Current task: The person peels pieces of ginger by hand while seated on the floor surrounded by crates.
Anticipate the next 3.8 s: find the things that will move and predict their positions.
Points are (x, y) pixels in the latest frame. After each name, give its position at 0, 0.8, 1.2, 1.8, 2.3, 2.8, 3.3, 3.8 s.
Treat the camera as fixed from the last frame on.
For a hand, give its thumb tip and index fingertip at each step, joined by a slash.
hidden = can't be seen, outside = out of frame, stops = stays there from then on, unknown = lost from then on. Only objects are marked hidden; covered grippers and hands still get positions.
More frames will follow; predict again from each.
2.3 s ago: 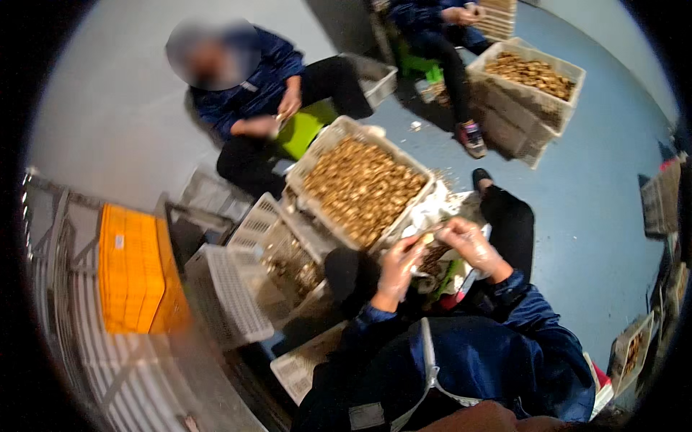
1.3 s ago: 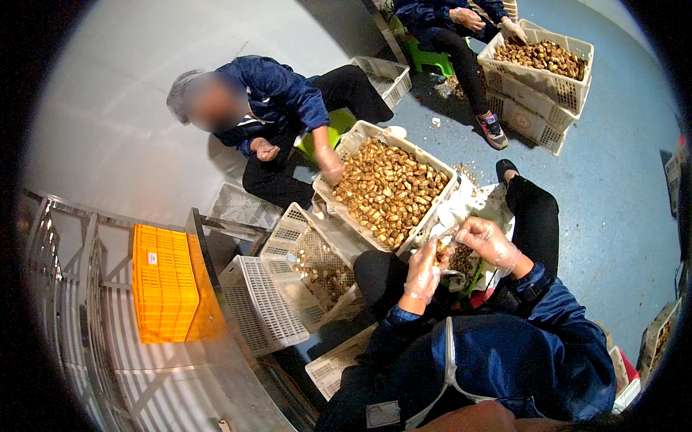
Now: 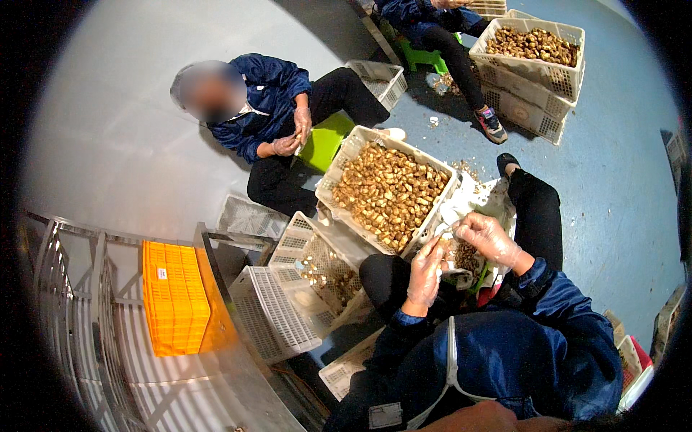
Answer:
small peeling knife: (452, 228) (451, 233) (446, 242) (471, 219) (467, 223) (456, 225) stops
piece of ginger: (442, 246) (440, 251) (439, 250) (403, 238) hidden hidden hidden hidden
left hand: (440, 247)/(442, 235) (430, 243)/(439, 237) (432, 245)/(440, 250) (401, 222)/(400, 216) (400, 224)/(400, 227) (445, 239)/(440, 230) stops
right hand: (459, 234)/(465, 238) (457, 236)/(462, 239) (452, 243)/(457, 244) (473, 219)/(478, 226) (470, 224)/(478, 231) (462, 226)/(464, 233) stops

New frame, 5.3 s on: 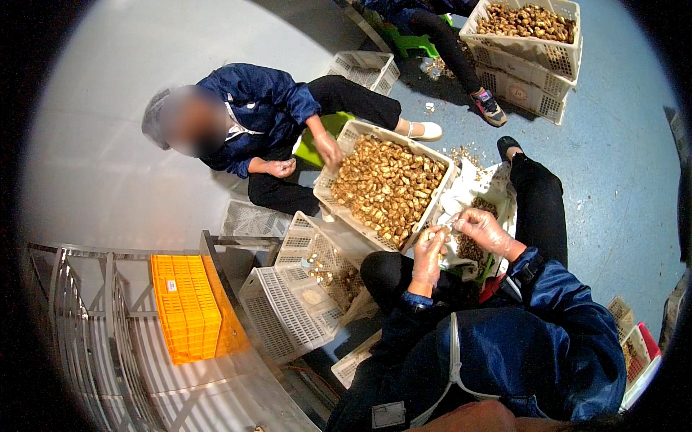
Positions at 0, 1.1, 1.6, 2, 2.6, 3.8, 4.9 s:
small peeling knife: (451, 222) (450, 229) (467, 208) (463, 212) hidden hidden hidden
left hand: (440, 231)/(440, 228) (436, 231)/(445, 231) (353, 245)/(356, 241) (358, 232)/(348, 223) (444, 222)/(435, 216) (460, 214)/(463, 207) (425, 204)/(421, 206)
right hand: (459, 224)/(464, 229) (456, 227)/(460, 232) (467, 208)/(471, 215) (463, 212)/(468, 219) (417, 244)/(414, 236) (429, 243)/(431, 238) (462, 217)/(467, 220)

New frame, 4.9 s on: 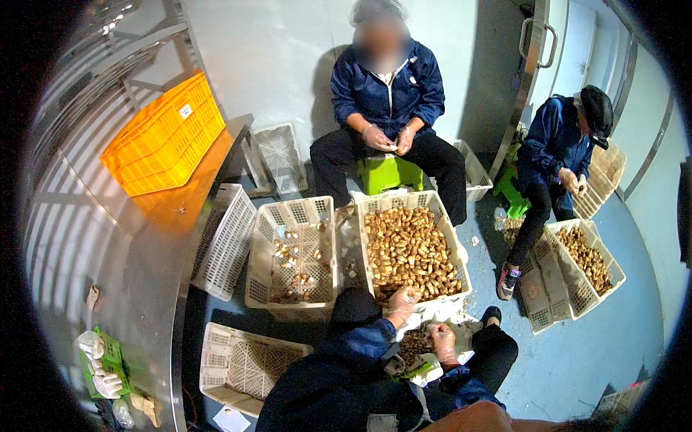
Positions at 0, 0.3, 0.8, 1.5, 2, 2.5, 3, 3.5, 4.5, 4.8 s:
small peeling knife: hidden hidden hidden hidden hidden (462, 375) (444, 326) (453, 315) (448, 305) (454, 304)
piece of ginger: (414, 294) (399, 280) (417, 352) (383, 396) (345, 384) (269, 347) (422, 241) (432, 287) (438, 306) (444, 304)
left hand: (419, 293)/(413, 291) (404, 275)/(409, 277) (419, 360)/(422, 337) (362, 404)/(380, 399) (335, 393)/(345, 378) (271, 356)/(282, 340) (429, 257)/(436, 246) (435, 289)/(436, 284) (435, 312)/(438, 301) (437, 310)/(440, 301)
right hand: (432, 325)/(432, 330) (451, 314)/(449, 320) (446, 318)/(445, 324) (437, 320)/(432, 325) (439, 314)/(435, 318) (472, 375)/(470, 377) (451, 329)/(450, 333) (455, 308)/(454, 317) (455, 311)/(454, 315) (458, 308)/(457, 312)

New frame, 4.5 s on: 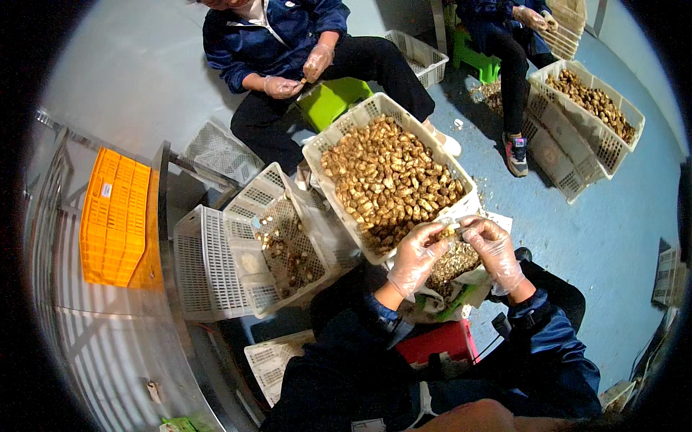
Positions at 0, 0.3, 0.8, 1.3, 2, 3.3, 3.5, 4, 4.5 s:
small peeling knife: (456, 228) (463, 224) (463, 222) (461, 225) (460, 225) (461, 231) (470, 222) (475, 224) (465, 230)
left hand: (445, 242)/(444, 226) (445, 239)/(446, 224) (443, 235)/(448, 224) (443, 232)/(447, 223) (445, 231)/(453, 232) (440, 230)/(449, 241) (433, 223)/(447, 236) (387, 194)/(385, 182) (412, 185)/(410, 181)

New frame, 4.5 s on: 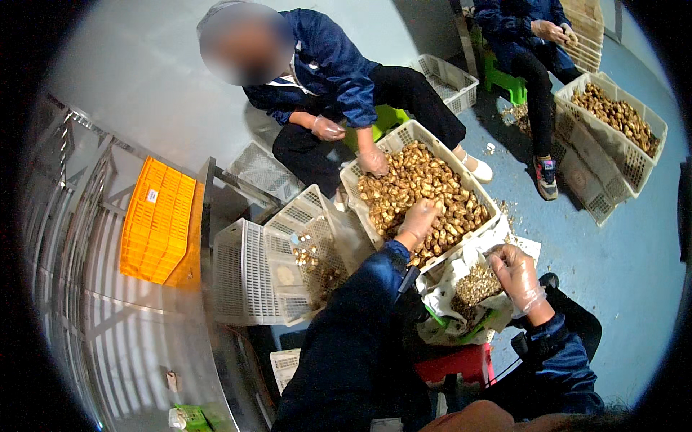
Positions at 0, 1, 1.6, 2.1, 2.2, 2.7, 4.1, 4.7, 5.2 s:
small peeling knife: (486, 255) (488, 250) (485, 248) (482, 250) (489, 243) (485, 244) (487, 238) (492, 242) (486, 261)
piece of ginger: (438, 205) (477, 252) (476, 253) (471, 255) (471, 255) (467, 253) (465, 253) (420, 232) hidden
left hand: (443, 211)/(441, 207) (474, 259)/(474, 248) (471, 252)/(472, 247) (466, 249)/(472, 247) (465, 247)/(473, 247) (464, 244)/(474, 246) (460, 242)/(467, 260) (420, 214)/(434, 221) (451, 233)/(455, 224)

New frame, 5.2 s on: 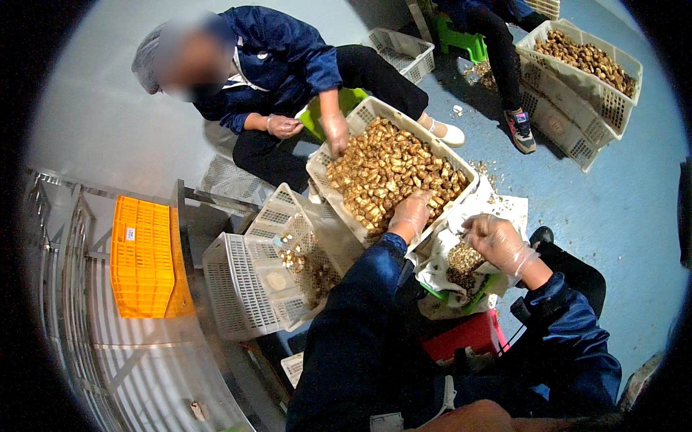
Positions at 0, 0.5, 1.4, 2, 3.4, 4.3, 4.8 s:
small peeling knife: (465, 230) (463, 216) (461, 213) (452, 214) (446, 213) (446, 213) (470, 195)
piece of ginger: hidden (428, 188) (444, 222) (437, 222) (439, 218) (438, 222) (399, 221)
left hand: (425, 206)/(427, 194) (428, 197)/(422, 192) (444, 230)/(441, 209) (439, 228)/(435, 210) (434, 221)/(436, 213) (429, 217)/(441, 212) (390, 202)/(404, 191)
right hand: (470, 234)/(475, 234) (470, 227)/(472, 222) (470, 211)/(473, 220) (462, 215)/(469, 222) (459, 209)/(464, 218) (458, 213)/(460, 218) (479, 196)/(481, 206)

